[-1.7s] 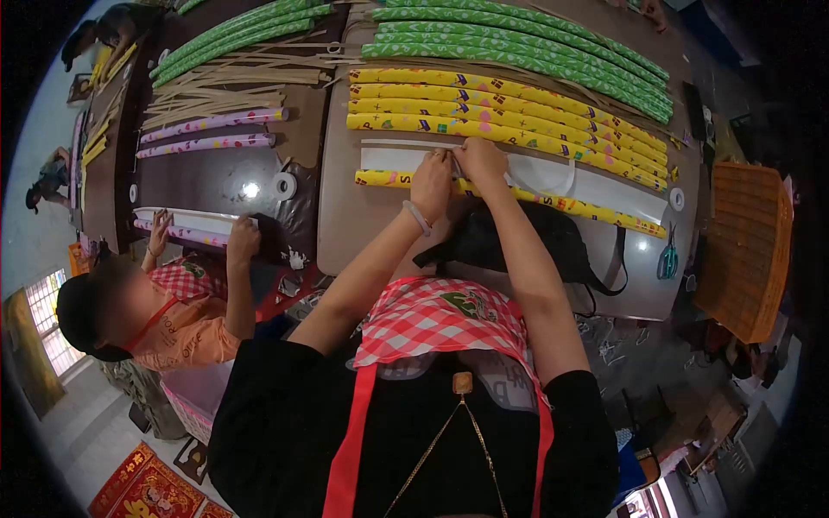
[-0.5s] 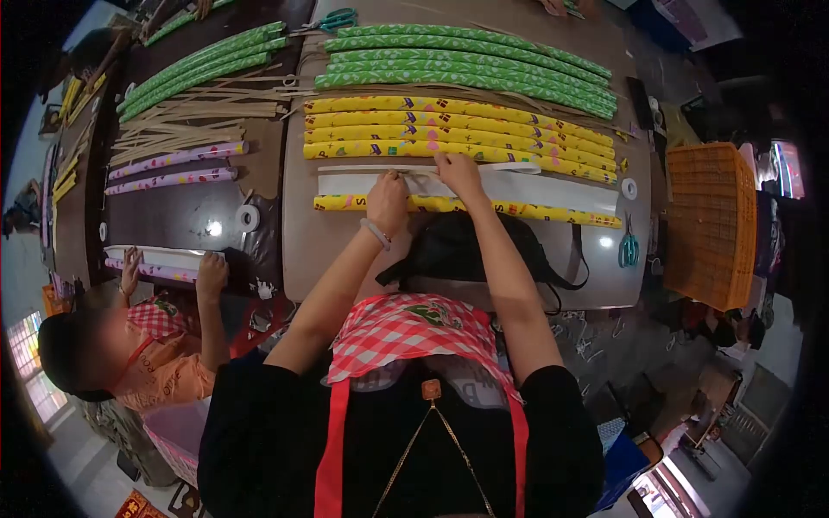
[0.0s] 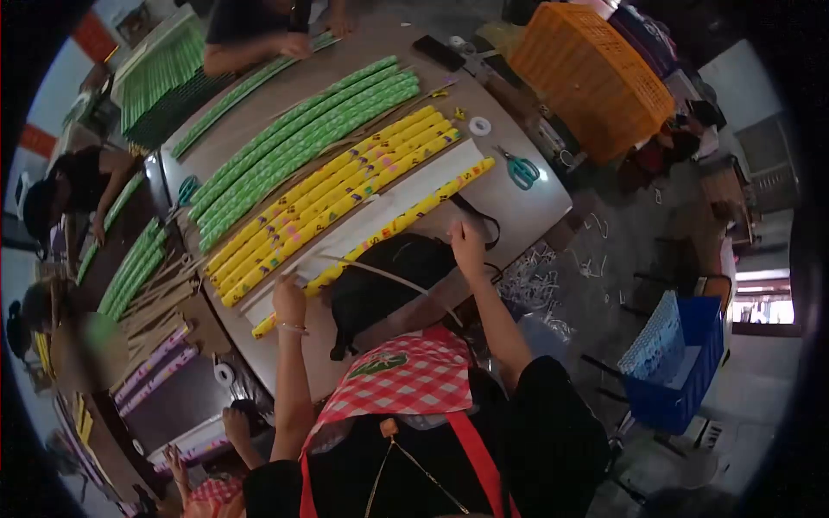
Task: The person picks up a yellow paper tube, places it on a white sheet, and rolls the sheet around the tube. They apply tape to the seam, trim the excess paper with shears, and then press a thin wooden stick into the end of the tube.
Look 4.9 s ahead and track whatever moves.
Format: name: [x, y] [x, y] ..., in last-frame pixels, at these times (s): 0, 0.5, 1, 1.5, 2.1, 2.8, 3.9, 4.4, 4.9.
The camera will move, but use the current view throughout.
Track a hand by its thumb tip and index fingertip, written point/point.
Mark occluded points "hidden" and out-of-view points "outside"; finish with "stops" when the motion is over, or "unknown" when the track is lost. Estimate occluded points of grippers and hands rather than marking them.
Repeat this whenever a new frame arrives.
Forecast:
thin brown strip: [369, 268] [377, 273] [361, 300] [360, 318] [352, 353] [360, 335] [357, 323] [363, 337] [368, 338]
white tape roll: hidden hidden hidden hidden hidden [516, 103] [499, 138] stops
left hand: [293, 287]/[297, 277] [289, 284]/[293, 276] [292, 282]/[295, 277] [293, 286]/[294, 273] [288, 311]/[281, 298] [302, 297]/[288, 283] [287, 289]/[288, 284] [288, 297]/[287, 287] [292, 295]/[288, 290]
right hand: [452, 223]/[454, 240] [484, 249]/[476, 255] [515, 218]/[511, 220] [533, 113]/[534, 112] [495, 128]/[496, 130] [525, 94]/[517, 102] [512, 134]/[513, 130] [499, 122]/[500, 120] [494, 122]/[497, 125]

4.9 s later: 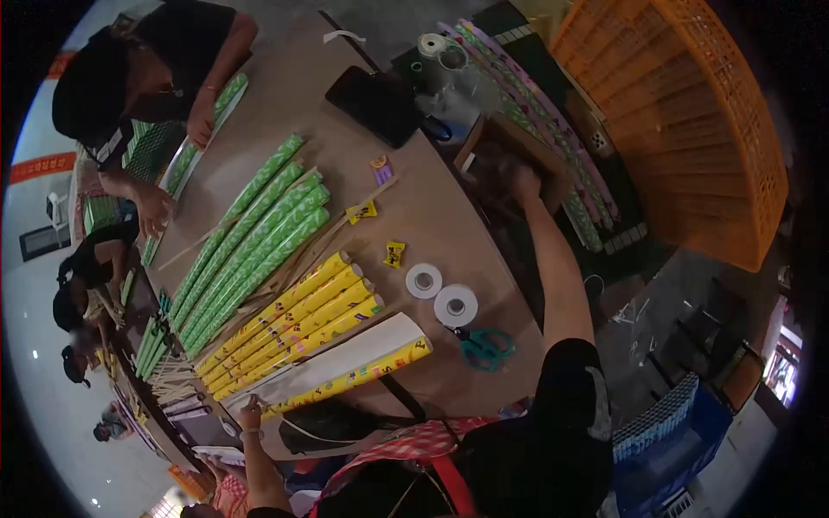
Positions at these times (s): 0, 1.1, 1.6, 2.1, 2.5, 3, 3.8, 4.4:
thin brown strip: [317, 438] [312, 438] [324, 440] [320, 438] [315, 438] [310, 438] [324, 412] [313, 400]
white tape roll: hidden hidden [354, 119] [311, 115] stops
white tape roll: hidden hidden hidden hidden hidden [485, 174] [497, 284] [345, 365]
right hand: [510, 173]/[516, 174] [503, 169]/[511, 176] [368, 143]/[374, 131] [344, 128]/[339, 116] [500, 178]/[497, 165] [478, 178]/[481, 170] [543, 219]/[509, 204] [382, 283]/[402, 264]

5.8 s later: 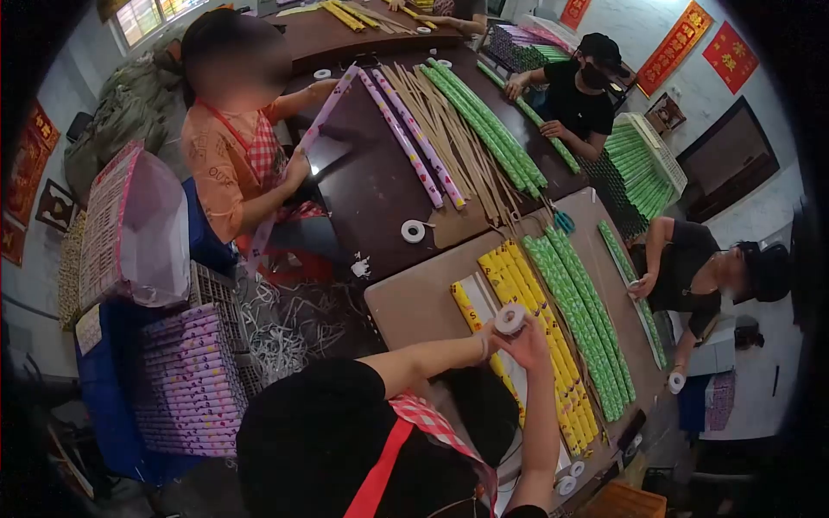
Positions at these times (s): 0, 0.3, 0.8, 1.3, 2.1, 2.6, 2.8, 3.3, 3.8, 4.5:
thin brown strip: hidden hidden hidden hidden [518, 410] [510, 419] [509, 420] [510, 409] [519, 394] [528, 362]
white tape roll: [510, 319] [458, 228] [364, 94] stops
left hand: [504, 352]/[508, 345] [527, 346]/[531, 336] [525, 337]/[524, 315] [493, 349]/[494, 346] [496, 339]/[497, 339] [494, 334]/[494, 334] [492, 333]/[492, 333] [491, 332]/[495, 330] stops
right hand: [527, 315]/[510, 313] [470, 297]/[474, 313] [439, 219]/[450, 209] [502, 375]/[498, 370] [496, 425]/[484, 420] outside outside outside [540, 440]/[542, 436] [548, 397]/[547, 398]

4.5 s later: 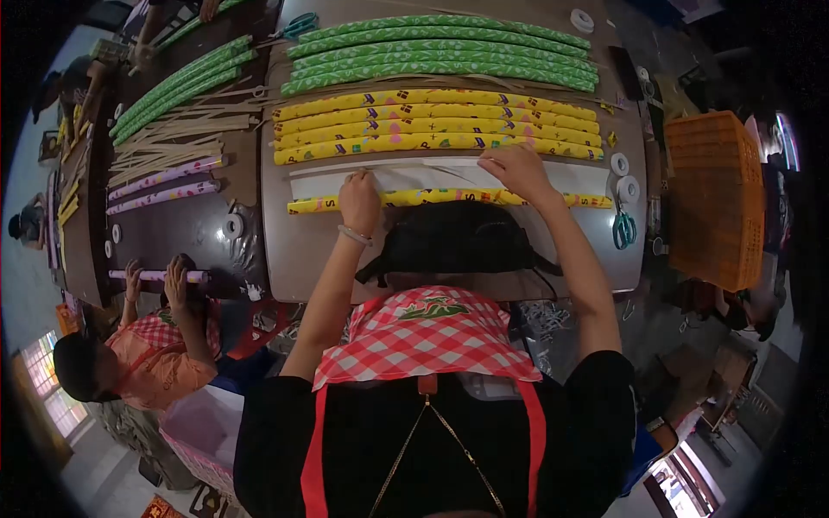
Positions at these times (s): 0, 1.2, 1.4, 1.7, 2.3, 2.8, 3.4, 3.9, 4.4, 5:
thin brown strip: [421, 162] [421, 165] [413, 161] [408, 162] [420, 168] [422, 168] [419, 169] [421, 167] [453, 145] [453, 145]
black waist bag: [453, 238] [453, 238] [453, 238] [453, 238] [453, 238] [453, 238] [453, 238] [453, 238] [453, 238] [474, 245]
left hand: [367, 187]/[369, 177] [365, 186]/[369, 173] [364, 186]/[369, 174] [365, 186]/[368, 172] [364, 189]/[368, 169] [365, 188]/[369, 168] [366, 188]/[369, 169] [364, 181]/[368, 166] [423, 214]/[415, 193] [465, 276]/[467, 269]
right hand: [484, 165]/[487, 163] [511, 158]/[510, 149] [442, 163]/[444, 159] [427, 160]/[439, 167] [462, 161]/[466, 160] [469, 161]/[472, 159] [469, 159]/[470, 162] [477, 158]/[478, 158] [521, 277]/[552, 242] [565, 291]/[582, 274]

